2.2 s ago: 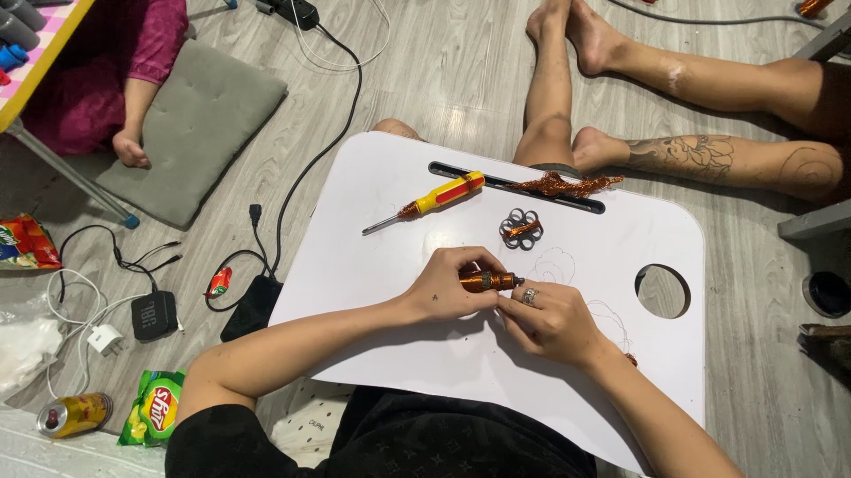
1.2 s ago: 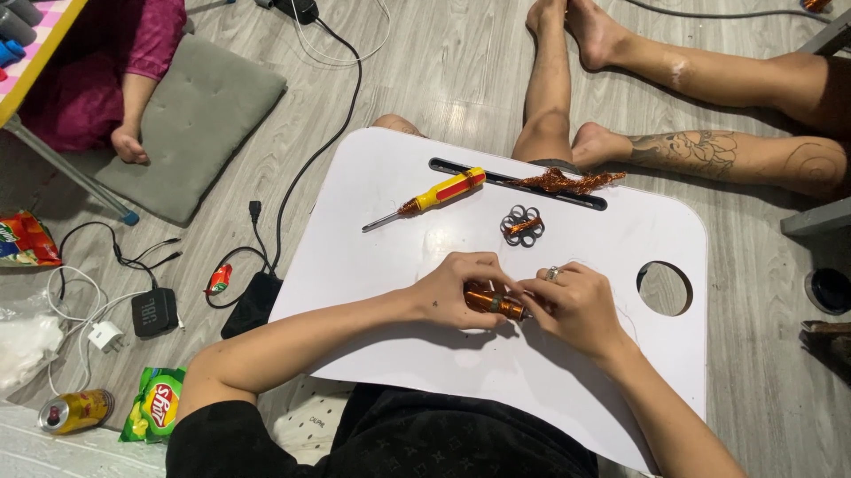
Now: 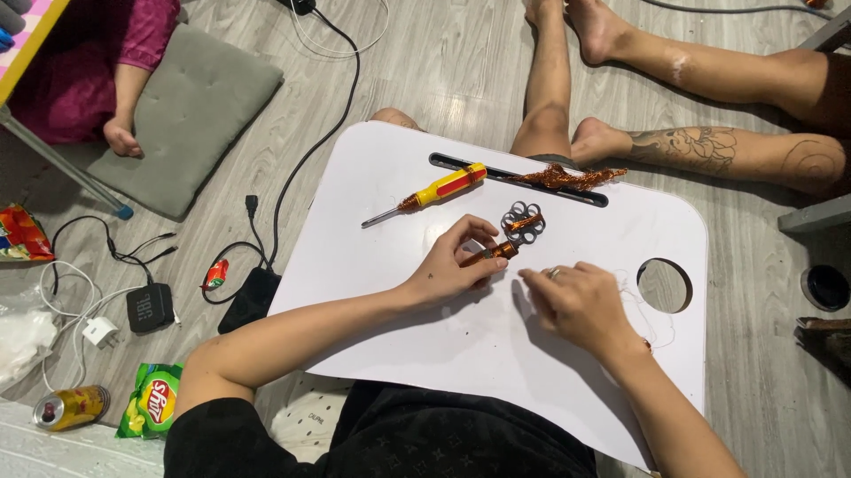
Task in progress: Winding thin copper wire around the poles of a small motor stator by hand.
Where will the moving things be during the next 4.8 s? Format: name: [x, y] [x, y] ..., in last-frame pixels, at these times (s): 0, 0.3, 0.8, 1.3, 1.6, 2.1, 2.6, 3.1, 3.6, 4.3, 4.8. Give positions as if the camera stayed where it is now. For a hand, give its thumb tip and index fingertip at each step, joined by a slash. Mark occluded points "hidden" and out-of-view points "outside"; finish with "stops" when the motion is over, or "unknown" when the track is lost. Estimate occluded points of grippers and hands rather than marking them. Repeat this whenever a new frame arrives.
copper-wound motor armature: [489, 255] [500, 304] [499, 303] [495, 272] [494, 270] [496, 278] [501, 317] [492, 295] [492, 267] [502, 285] [505, 316]
thin copper wire strand: [641, 311] [653, 315] [625, 277] [618, 287] [621, 296] [632, 308] [521, 296] [523, 288] [518, 281] [535, 277] [521, 299]
small copper wire ball: [646, 345] [667, 357] [645, 332] [643, 329] [643, 329] [643, 329] [643, 329] [624, 294] [608, 264] [611, 255] [604, 253]
left hand: [501, 264]/[497, 238] [512, 308]/[514, 294] [513, 313]/[517, 293] [508, 277]/[506, 266] [505, 279]/[497, 260] [504, 293]/[499, 268] [506, 331]/[507, 293] [516, 315]/[507, 289] [510, 287]/[498, 260] [511, 304]/[509, 274] [516, 332]/[516, 309]
right hand: [537, 279]/[530, 278] [532, 278]/[537, 279] [529, 281]/[535, 288] [524, 289]/[524, 295] [522, 287]/[519, 291] [526, 288]/[526, 291] [528, 274]/[534, 283] [532, 284]/[542, 295] [531, 286]/[535, 294] stops

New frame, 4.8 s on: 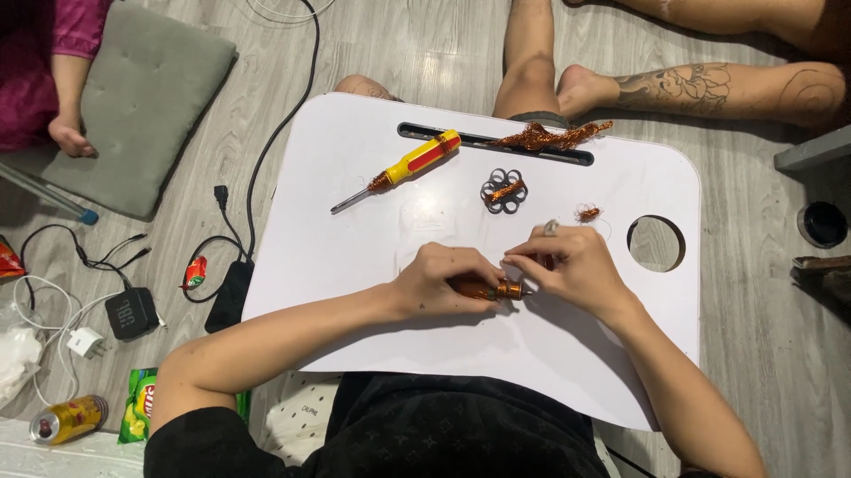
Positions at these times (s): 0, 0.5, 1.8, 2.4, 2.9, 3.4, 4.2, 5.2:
copper-wound motor armature: [488, 288] [475, 271] [465, 242] [466, 244] [466, 246] [465, 244] [468, 245] [450, 217]
thin copper wire strand: [505, 268] [505, 266] [507, 241] [501, 255] [500, 253] [500, 256] [497, 259] [522, 220]
small copper wire ball: [589, 212] [566, 226] hidden hidden hidden hidden hidden [568, 270]
left hand: [501, 304]/[499, 281] [500, 284]/[496, 254] [488, 241]/[485, 242] [488, 244]/[490, 243] [493, 251]/[493, 241] [490, 246]/[491, 241] [489, 248]/[489, 243] [467, 222]/[467, 215]
right hand: [515, 261]/[515, 258] [504, 259]/[512, 266] [515, 250]/[532, 208] [514, 248]/[516, 224] [506, 252]/[507, 227] [510, 251]/[519, 207] [500, 256]/[518, 268] [628, 219]/[630, 233]

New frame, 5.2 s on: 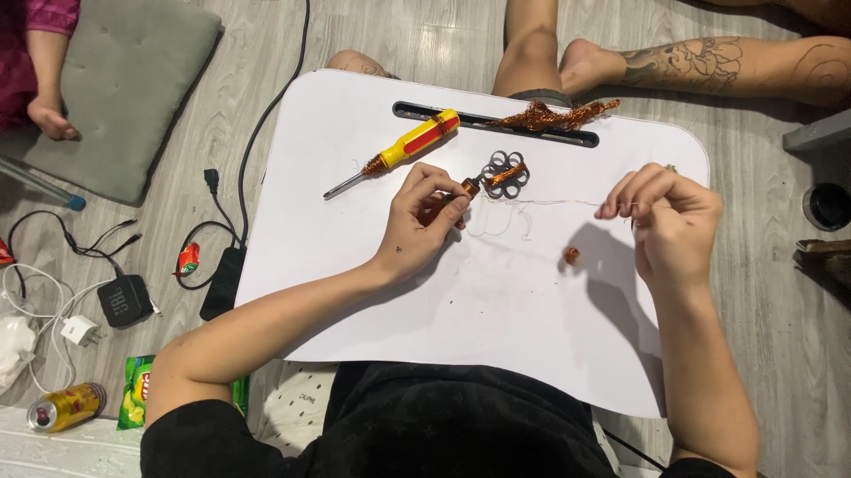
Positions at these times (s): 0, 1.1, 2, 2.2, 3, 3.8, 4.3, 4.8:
copper-wound motor armature: [449, 200] [451, 209] [443, 190] [443, 190] [436, 190] [435, 204] [443, 225] [430, 207]
thin copper wire strand: [525, 203] [505, 214] [485, 238] [481, 236] [512, 206] [528, 204] [488, 257] [500, 224]
small copper wire ball: [572, 255] [581, 270] stops
left hand: [468, 206]/[467, 199] [471, 208]/[474, 205] [455, 183]/[461, 185] [446, 175]/[455, 176] [447, 185]/[456, 185] [473, 217]/[483, 185] [471, 248]/[482, 235] [466, 209]/[470, 203]
right hand: [636, 201]/[638, 217] [539, 231]/[540, 219] [518, 273]/[523, 275] [506, 282]/[505, 285] [563, 210]/[561, 206] [606, 200]/[620, 158] [571, 199]/[595, 150] [601, 253]/[603, 286]

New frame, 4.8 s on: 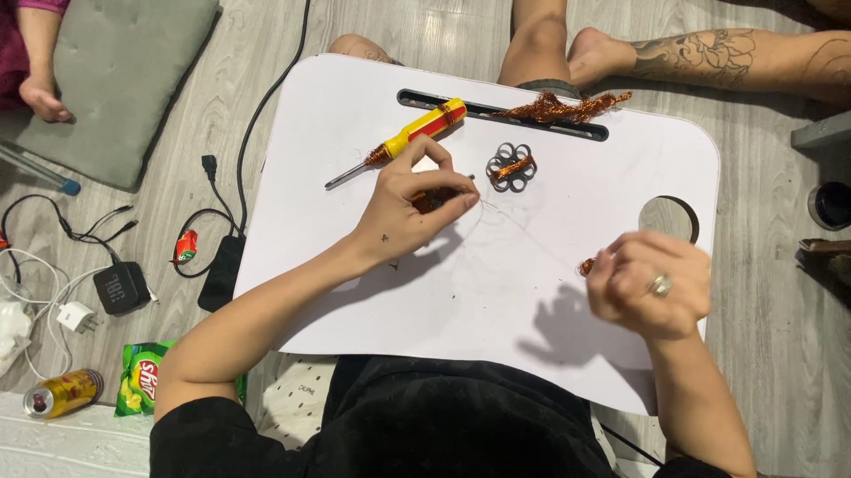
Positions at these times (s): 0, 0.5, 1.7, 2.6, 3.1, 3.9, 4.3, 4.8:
copper-wound motor armature: [436, 198] [433, 188] [446, 200] [442, 188] [443, 188] [449, 204] [424, 176] [425, 177]
thin copper wire strand: [508, 218] [471, 238] [513, 217] [491, 212] [485, 209] [500, 223] [509, 233] [480, 207]
left hand: [475, 202]/[478, 194] [468, 184]/[472, 178] [484, 199]/[487, 191] [458, 176]/[469, 174] [468, 178]/[477, 177] [482, 199]/[487, 195] [459, 170]/[464, 166] [457, 174]/[472, 173]
right hand: [612, 250]/[612, 283] [480, 298]/[480, 297] [452, 306]/[450, 304] [526, 232]/[536, 234] [534, 222]/[558, 226] [482, 265]/[470, 254] [584, 240]/[582, 248] [666, 182]/[658, 140]

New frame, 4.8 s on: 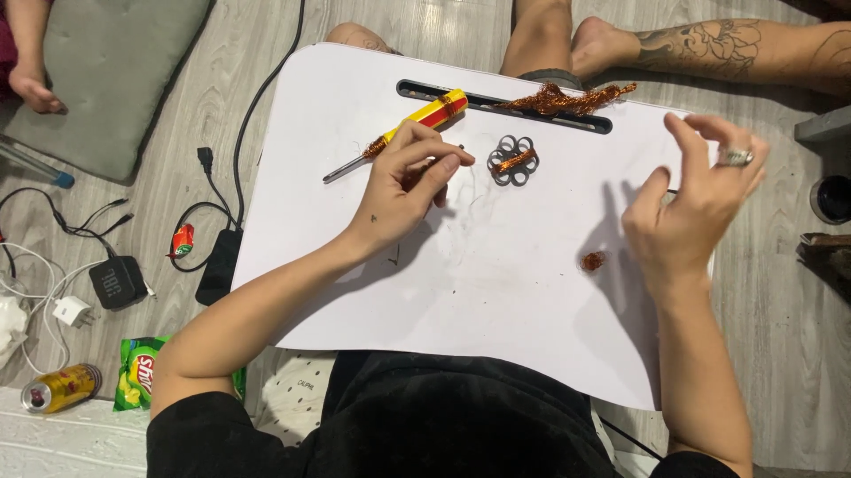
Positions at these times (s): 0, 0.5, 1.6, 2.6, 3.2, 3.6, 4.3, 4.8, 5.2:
copper-wound motor armature: [423, 169] [451, 208] [448, 204] [413, 160] [415, 165] [436, 192] [461, 225] [465, 230] [458, 221]
thin copper wire strand: [479, 199] [501, 219] [500, 235] [529, 202] [526, 207] [501, 209] [509, 238] [509, 242] [512, 267]
left hand: [455, 165]/[471, 164] [479, 194]/[496, 196] [481, 196]/[490, 197] [446, 156]/[457, 154] [448, 162]/[457, 165] [467, 185]/[477, 185] [497, 229]/[502, 224] [497, 230]/[499, 229] [494, 219]/[494, 217]
right hand: [669, 172]/[661, 129] [503, 232]/[507, 204] [536, 222]/[528, 225] [616, 232]/[597, 243] [621, 247]/[605, 246] [511, 262]/[528, 214] [509, 245]/[508, 239] [508, 244]/[508, 237] [511, 243]/[513, 234]

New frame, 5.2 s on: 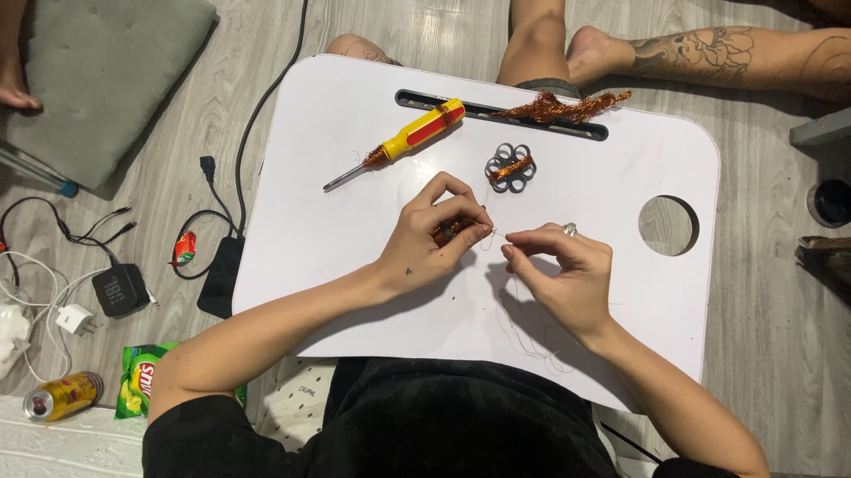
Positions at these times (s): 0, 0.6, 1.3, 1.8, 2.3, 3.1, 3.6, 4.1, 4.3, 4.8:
copper-wound motor armature: [452, 228] [459, 235] [424, 247] [454, 231] [454, 231] [454, 231] [454, 231] [489, 239] [483, 224] [498, 215]
thin copper wire strand: [505, 272] [503, 277] [515, 312] [507, 284] [515, 279] [515, 282] [516, 289] [537, 313] [547, 319] [539, 218]
left hand: [487, 225]/[487, 224] [489, 233]/[491, 229] [466, 262]/[480, 235] [210, 266]/[209, 263] [209, 260]/[208, 259] [190, 260]/[202, 244] [326, 230]/[352, 197] [470, 257]/[493, 218] [479, 243]/[491, 207] [496, 227]/[514, 200]
right hand: [504, 249]/[506, 240] [499, 245]/[500, 237] [506, 242]/[502, 231] [500, 225]/[498, 214] [518, 223]/[517, 217] [514, 225]/[513, 219] [509, 230]/[506, 218] [505, 241]/[496, 231] [514, 237]/[504, 228] [559, 222]/[549, 214]

